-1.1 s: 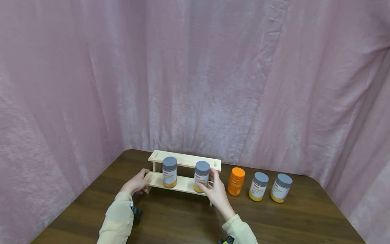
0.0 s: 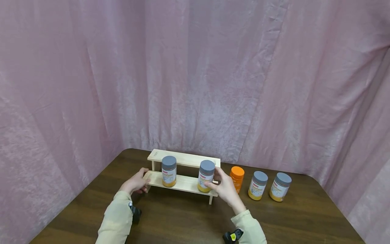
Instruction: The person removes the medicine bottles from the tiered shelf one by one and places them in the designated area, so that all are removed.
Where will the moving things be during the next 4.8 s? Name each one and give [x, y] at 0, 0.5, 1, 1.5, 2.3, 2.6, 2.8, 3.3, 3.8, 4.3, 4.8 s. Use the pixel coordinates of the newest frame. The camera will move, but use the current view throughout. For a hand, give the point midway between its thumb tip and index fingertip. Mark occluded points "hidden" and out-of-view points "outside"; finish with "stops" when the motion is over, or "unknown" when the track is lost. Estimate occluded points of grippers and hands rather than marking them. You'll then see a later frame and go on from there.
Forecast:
gray-capped medicine bottle with white and yellow label: [206, 176] [223, 179] [236, 185] [239, 190] [240, 194] stops
right hand: [205, 175] [222, 177] [234, 183] [238, 186] [238, 191] [238, 191] [239, 188] [241, 177] [230, 171] [209, 170] [190, 169]

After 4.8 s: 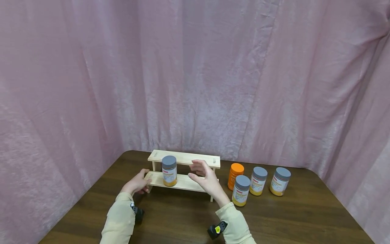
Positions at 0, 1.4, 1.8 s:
gray-capped medicine bottle with white and yellow label: [169, 171] [170, 172] [177, 170]
right hand: [189, 167] [168, 169] [175, 167]

